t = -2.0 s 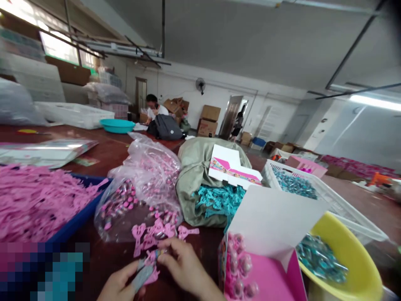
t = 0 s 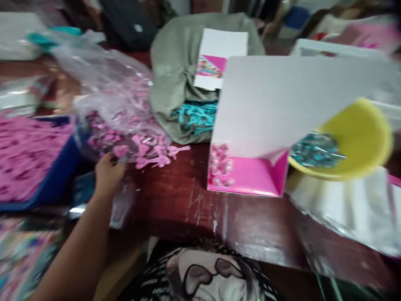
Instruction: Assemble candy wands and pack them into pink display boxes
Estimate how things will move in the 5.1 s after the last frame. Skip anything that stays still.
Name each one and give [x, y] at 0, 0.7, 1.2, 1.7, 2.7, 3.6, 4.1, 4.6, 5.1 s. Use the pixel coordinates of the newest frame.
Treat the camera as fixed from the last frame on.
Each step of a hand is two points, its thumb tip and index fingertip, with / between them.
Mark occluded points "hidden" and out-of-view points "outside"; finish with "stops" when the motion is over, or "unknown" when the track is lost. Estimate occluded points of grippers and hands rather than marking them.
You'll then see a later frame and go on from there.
pink plastic wand handle: [121, 152] [148, 211] [148, 209] [132, 201] [141, 204] [157, 207] [235, 188] [229, 150] hidden
clear candy tube with pink cap: hidden [147, 208] [147, 208] [135, 187] [145, 190] [163, 193] [256, 188] hidden hidden
clear candy tube with pink cap: hidden hidden hidden [159, 153] [151, 201] [172, 206] [265, 192] [238, 146] hidden
left hand: [126, 158]/[126, 155] [140, 221]/[151, 216] [137, 221]/[150, 208] [134, 205]/[140, 197] [144, 206]/[143, 208] [161, 214]/[165, 207] [228, 193]/[225, 181] [225, 156]/[235, 149] [195, 156]/[194, 147]

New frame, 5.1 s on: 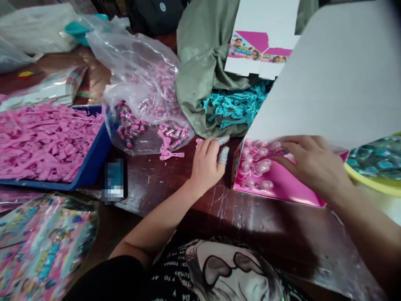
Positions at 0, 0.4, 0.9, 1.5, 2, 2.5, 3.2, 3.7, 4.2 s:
pink plastic wand handle: hidden hidden [180, 166] [186, 178] [180, 182] [171, 191] [184, 199] [182, 189] [187, 190]
clear candy tube with pink cap: hidden hidden [185, 139] [193, 180] [182, 174] [181, 180] [189, 197] [184, 177] [191, 179]
clear candy tube with pink cap: hidden hidden hidden hidden hidden hidden hidden [212, 187] [198, 190]
left hand: [230, 153]/[228, 141] [193, 179]/[200, 181] [173, 175]/[175, 168] [181, 187]/[187, 181] [175, 184]/[180, 179] [167, 193]/[172, 192] [172, 203]/[181, 207] [175, 191]/[183, 193] [189, 195]/[189, 193]
right hand: [276, 156]/[280, 147] [175, 140]/[175, 129] [183, 145]/[183, 140] [190, 173]/[188, 172] [197, 182]/[198, 180] [183, 183]/[181, 178] [192, 205]/[189, 197] [207, 182]/[202, 176] [193, 191]/[194, 185]

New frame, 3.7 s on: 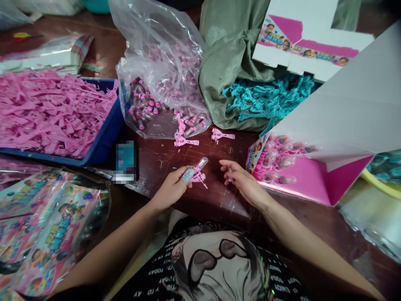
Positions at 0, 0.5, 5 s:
clear candy tube with pink cap: [202, 164] [210, 166] hidden
clear candy tube with pink cap: [229, 176] [217, 177] hidden
pink plastic wand handle: [185, 141] [185, 141] [199, 166]
left hand: [193, 177]/[199, 179] [208, 181]/[206, 180] [199, 168]/[203, 168]
right hand: [225, 170]/[218, 165] [213, 178]/[212, 172] [210, 170]/[208, 161]

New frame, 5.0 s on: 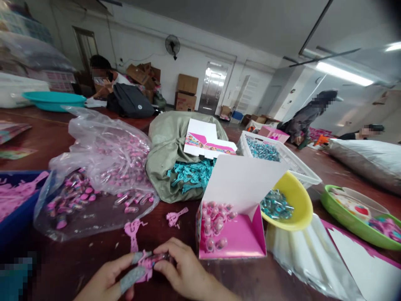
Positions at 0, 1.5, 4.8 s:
pink plastic wand handle: [146, 264] [154, 285] hidden
pink plastic wand handle: [132, 232] [132, 232] outside
left hand: [144, 267]/[150, 265] [161, 297]/[163, 285] outside/[99, 284]
right hand: [156, 266]/[154, 253] [184, 269]/[177, 259] [121, 215]/[123, 205]

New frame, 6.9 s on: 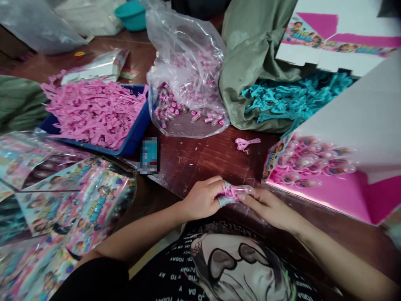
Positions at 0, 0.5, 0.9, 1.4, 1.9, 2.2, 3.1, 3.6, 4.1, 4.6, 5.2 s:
pink plastic wand handle: [229, 193] [221, 180] [233, 186] [268, 204] hidden hidden hidden hidden hidden hidden hidden
clear candy tube with pink cap: [242, 191] [231, 174] [247, 181] [287, 195] hidden hidden hidden hidden hidden hidden hidden
clear candy tube with pink cap: [235, 186] [235, 189] [252, 197] [292, 219] hidden hidden hidden hidden hidden hidden hidden
pink plastic wand handle: [246, 144] [246, 144] [246, 144] [246, 144] [246, 144] [246, 144] [220, 147] [208, 149] [207, 159] [230, 173] [228, 172]
clear candy tube with pink cap: hidden hidden hidden hidden hidden hidden hidden hidden [213, 152] [237, 172] [239, 160]
left hand: [229, 196]/[226, 197] [228, 189]/[226, 188] [240, 196]/[239, 194] [275, 216]/[269, 222] [292, 151]/[298, 134] [303, 157]/[302, 135] unknown
right hand: [237, 196]/[235, 204] [244, 192]/[243, 198] [258, 208]/[249, 194] [307, 234]/[307, 192] [351, 184]/[354, 181] [333, 178]/[335, 176] [272, 145]/[265, 136] [200, 125]/[200, 120] [213, 155]/[204, 149] [238, 179]/[231, 170] [255, 182]/[251, 171]

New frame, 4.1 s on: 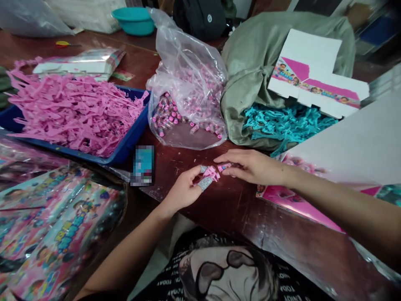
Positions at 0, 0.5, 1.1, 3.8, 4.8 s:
pink plastic wand handle: [211, 173] [234, 188] [231, 187] hidden hidden
clear candy tube with pink cap: [224, 167] [250, 189] [247, 176] hidden hidden
left hand: [212, 181]/[215, 175] [231, 194]/[242, 195] [246, 196]/[247, 190] [293, 160]/[295, 149] [272, 131]/[271, 123]
right hand: [225, 171]/[214, 163] [252, 196]/[244, 187] [264, 199]/[258, 188] [394, 202]/[372, 173] outside

